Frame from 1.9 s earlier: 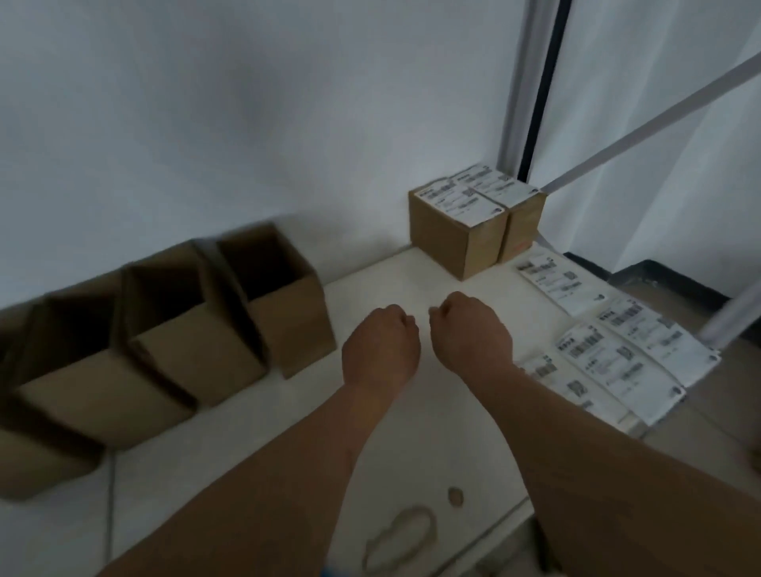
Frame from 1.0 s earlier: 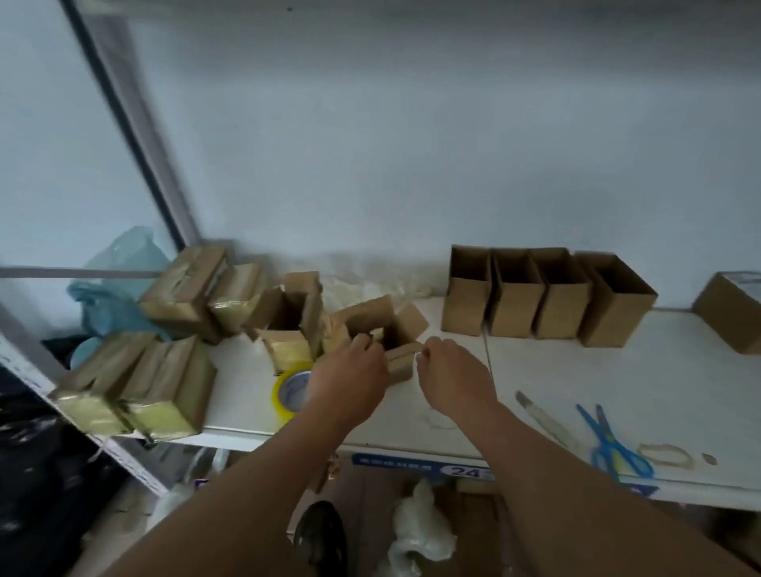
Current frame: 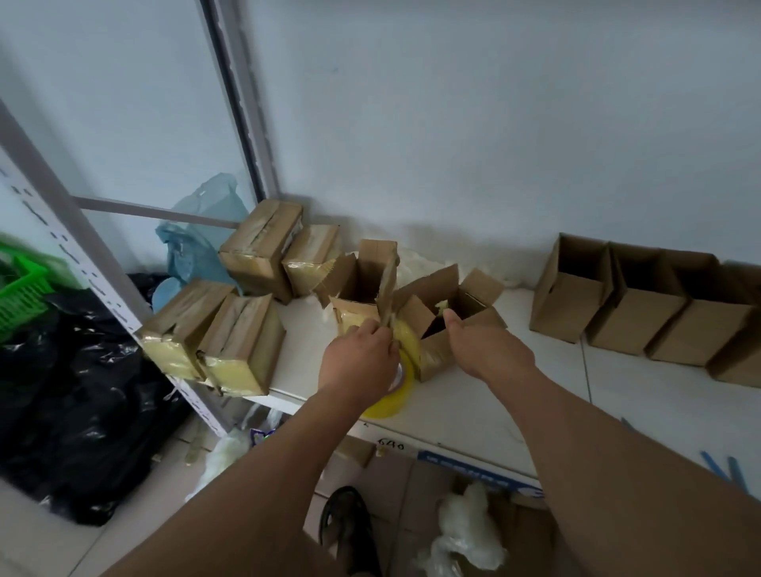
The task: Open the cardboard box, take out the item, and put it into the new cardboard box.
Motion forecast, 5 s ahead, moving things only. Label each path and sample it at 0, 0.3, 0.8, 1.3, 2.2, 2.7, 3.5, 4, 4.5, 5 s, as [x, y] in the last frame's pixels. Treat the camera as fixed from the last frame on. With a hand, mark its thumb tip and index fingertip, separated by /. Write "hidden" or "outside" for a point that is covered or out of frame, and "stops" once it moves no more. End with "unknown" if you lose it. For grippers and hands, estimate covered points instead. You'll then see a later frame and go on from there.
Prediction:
small taped cardboard box: [243, 344] [243, 344] [244, 330] [266, 350] [534, 431] [563, 408] [538, 411] stops
cream utility knife: [652, 453] [652, 453] [652, 453] [652, 453] [652, 453] [652, 453] [635, 448] [663, 382] [650, 392] [641, 391]
left hand: [393, 334]/[386, 337] [341, 350]/[334, 352] [230, 342]/[197, 336] [240, 342]/[230, 342] [534, 438]/[516, 415] [552, 385]/[556, 373] [539, 420]/[542, 354] [545, 416]/[556, 359] stops
right hand: [458, 315]/[472, 332] [410, 336]/[424, 332] [266, 329]/[269, 341] [282, 331]/[281, 344] [578, 423]/[583, 440] [596, 403]/[607, 418] [649, 461]/[657, 459] [674, 377]/[640, 373] [643, 383]/[642, 381] [637, 380]/[636, 379]

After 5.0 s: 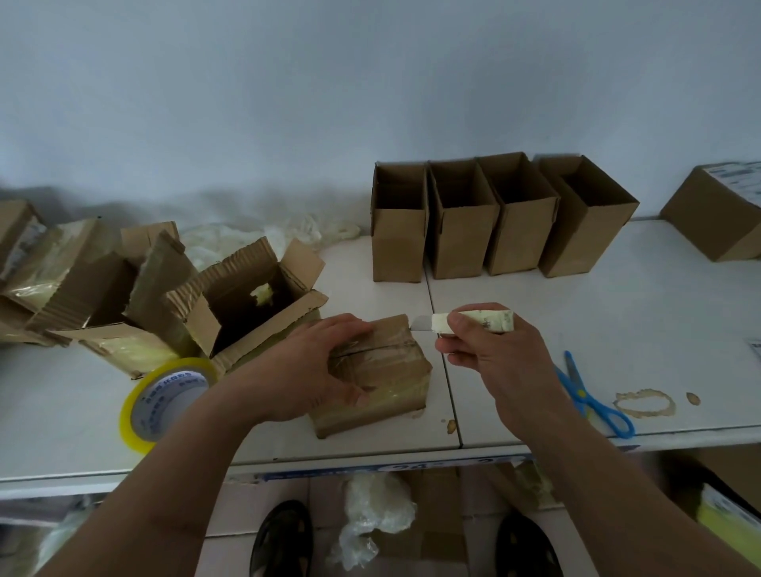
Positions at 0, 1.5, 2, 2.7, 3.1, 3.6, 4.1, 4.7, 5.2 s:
small taped cardboard box: [376, 375] [434, 375] [426, 368] [427, 371] [427, 370] [408, 373] [406, 382] [408, 374] [415, 370]
cream utility knife: [468, 321] [553, 336] [548, 343] [547, 363] [553, 390] [428, 322] [385, 325] [453, 345] [535, 355]
left hand: [369, 394]/[377, 317] [449, 402]/[411, 350] [421, 391]/[417, 338] [417, 387]/[416, 340] [416, 387]/[413, 327] [388, 377]/[362, 304] [386, 375]/[363, 307] [385, 368]/[363, 307] [388, 363]/[372, 300]
right hand: [455, 315]/[454, 313] [541, 322]/[534, 325] [530, 329]/[528, 329] [528, 351]/[526, 351] [535, 378]/[531, 380] [418, 319]/[414, 323] [381, 322]/[372, 326] [446, 339]/[441, 357] [521, 348]/[511, 357]

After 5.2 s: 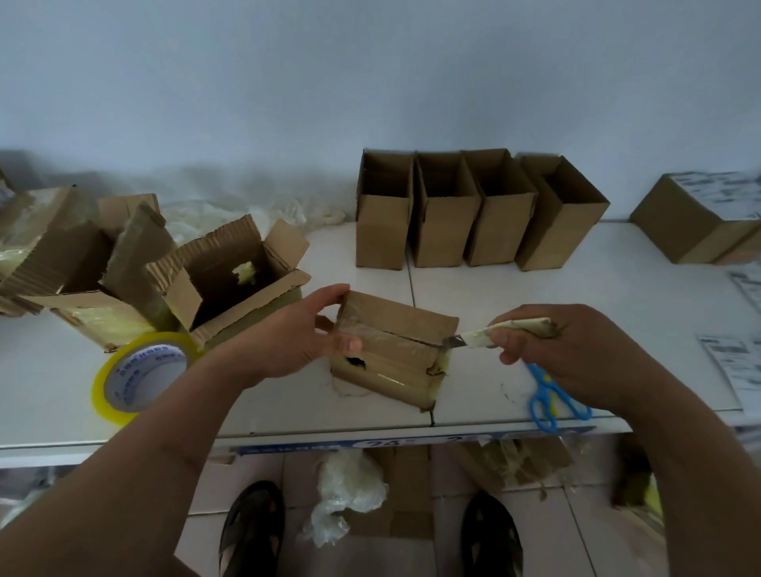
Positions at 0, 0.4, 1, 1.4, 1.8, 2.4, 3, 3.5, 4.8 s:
small taped cardboard box: [392, 350] [413, 345] [400, 336] [385, 333] [355, 344] [319, 336] [324, 336] [313, 332] [269, 296]
cream utility knife: [503, 333] [516, 325] [492, 353] [479, 344] [457, 331] [457, 331] [457, 331] [457, 331] hidden
left hand: [367, 341]/[354, 282] [430, 368]/[415, 308] [423, 377]/[402, 329] [407, 368]/[393, 315] [365, 376]/[353, 325] [305, 331]/[284, 351] [324, 377]/[312, 330] [310, 369]/[305, 345] [267, 329]/[242, 246]
right hand: [491, 329]/[482, 337] [505, 324]/[494, 319] [511, 389]/[496, 343] [452, 313]/[444, 287] [367, 316]/[371, 316] [311, 325]/[359, 316] [367, 303]/[362, 319] [356, 300]/[353, 315] [361, 199]/[370, 191]

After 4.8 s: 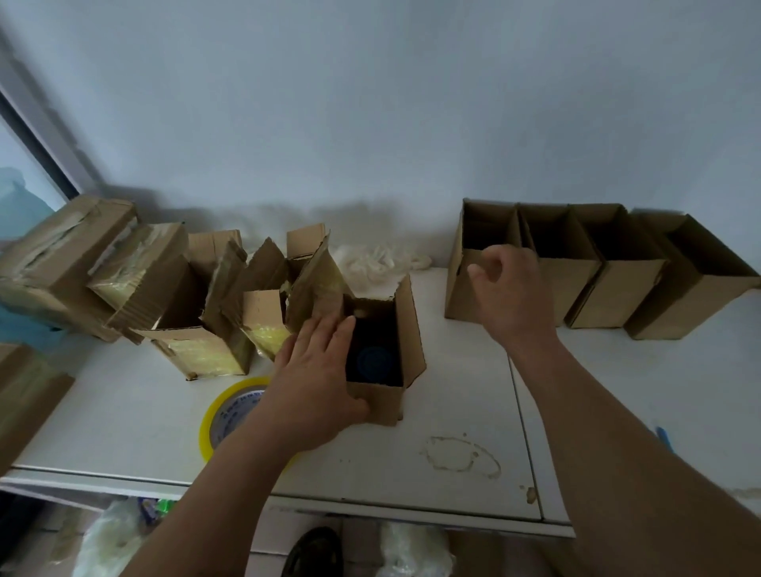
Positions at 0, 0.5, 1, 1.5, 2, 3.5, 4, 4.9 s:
small taped cardboard box: [375, 355] [376, 352] [375, 353] [371, 354] [372, 353] [388, 366] [380, 363] [384, 358]
new open cardboard box: [478, 257] [479, 266] [488, 346] [501, 413] [501, 419] [502, 434] stops
blue tape measure: [375, 362] [375, 362] [375, 362] [375, 362] [375, 362] hidden hidden [376, 344]
left hand: [371, 390]/[351, 300] [404, 374]/[374, 286] [406, 393]/[377, 300] [400, 412]/[378, 321] [391, 406]/[361, 305] [385, 378]/[358, 322] [346, 341]/[353, 321] [345, 335]/[355, 315]
right hand: [475, 259]/[482, 250] [482, 271]/[477, 261] [491, 384]/[475, 364] [497, 418]/[479, 394] [462, 375]/[460, 352] [384, 349]/[376, 337] [387, 351]/[370, 335] [376, 352]/[367, 329]

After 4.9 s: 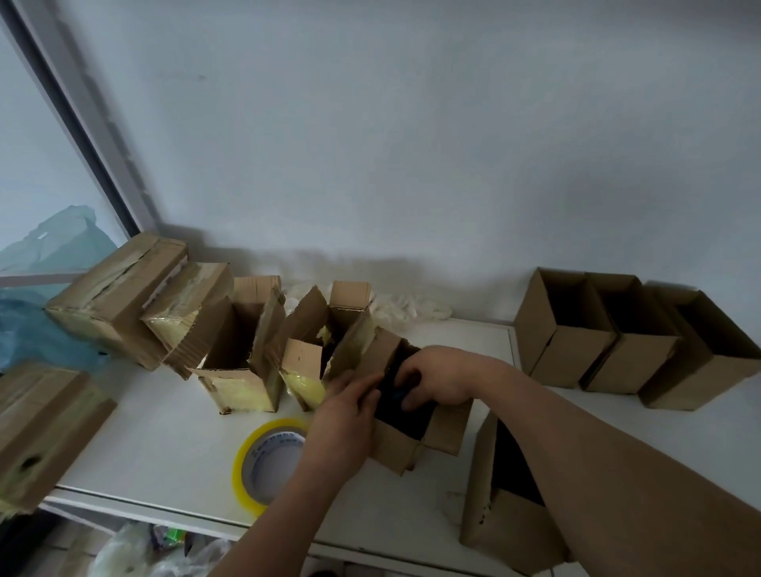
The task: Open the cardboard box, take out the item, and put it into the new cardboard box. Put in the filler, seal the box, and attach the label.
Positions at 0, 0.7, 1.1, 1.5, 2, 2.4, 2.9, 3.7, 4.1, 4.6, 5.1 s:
new open cardboard box: [511, 497] [511, 497] [511, 497] [533, 507] [535, 492] [539, 490] [543, 487] [511, 477] [520, 478] [517, 480] [506, 485]
blue tape measure: [401, 396] [469, 388] [541, 427] [572, 447] [549, 473] [546, 468] hidden hidden hidden hidden hidden
left hand: [372, 386]/[382, 367] [363, 383]/[361, 358] [498, 422]/[485, 383] [541, 463]/[512, 434] [511, 451]/[522, 475] [510, 448]/[523, 478] [523, 457]/[526, 428] [484, 435]/[492, 401] [470, 409]/[490, 407] [465, 420]/[490, 423] [465, 419]/[480, 417]
right hand: [401, 405]/[392, 380] [479, 375]/[467, 360] [557, 412]/[545, 389] [590, 438]/[592, 420] [550, 449]/[552, 441] [553, 432]/[545, 436] [571, 419]/[556, 409] [511, 340]/[502, 345] [446, 319]/[445, 315] [437, 311]/[413, 287] [445, 330]/[430, 308]

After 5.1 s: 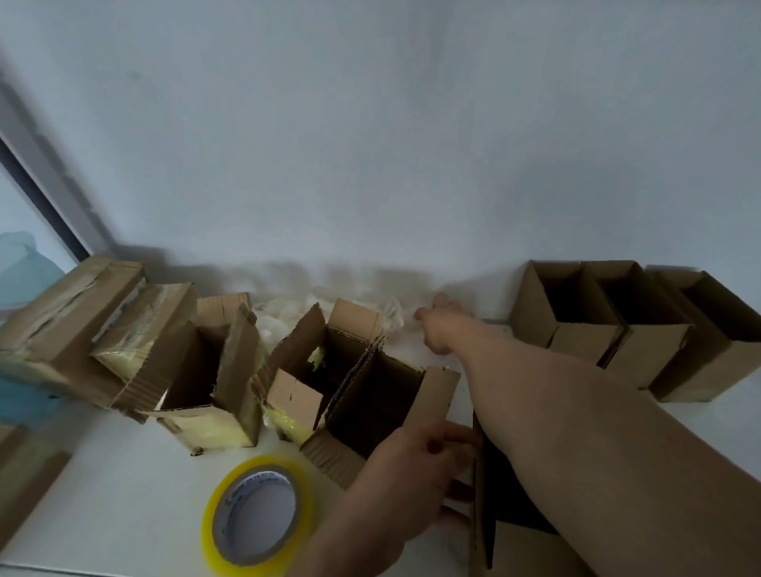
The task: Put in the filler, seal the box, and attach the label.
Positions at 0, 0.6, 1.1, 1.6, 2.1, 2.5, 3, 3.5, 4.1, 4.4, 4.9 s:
new open cardboard box: [520, 512] [521, 508] [546, 530] [544, 546] [550, 543] [553, 544] [544, 541] [540, 528] [503, 532] [500, 534] [536, 533]
crumpled white plastic filler: [421, 321] [418, 333] [481, 331] [506, 472] [508, 479] [508, 491] [507, 497] [499, 494] stops
crumpled white plastic filler: [390, 315] [390, 315] [390, 315] [390, 315] [390, 315] [390, 315] [390, 315] [390, 315] [387, 322] [395, 334] [429, 342]
left hand: [466, 443]/[484, 439] [465, 439]/[484, 432] [480, 453]/[490, 439] [472, 453]/[480, 441] [478, 448]/[485, 438] [475, 447]/[483, 437] [470, 449]/[479, 437] [473, 454]/[479, 439] [464, 454]/[474, 435] [457, 455]/[473, 436] [468, 454]/[478, 440]
right hand: [438, 336]/[420, 313] [425, 346]/[428, 326] [480, 325]/[502, 332] [505, 444]/[524, 444] [518, 463]/[509, 466] [505, 468]/[494, 472] [506, 457]/[503, 464] [463, 355]/[458, 362] [383, 347]/[372, 311] [389, 335]/[394, 325] [444, 333]/[451, 332]

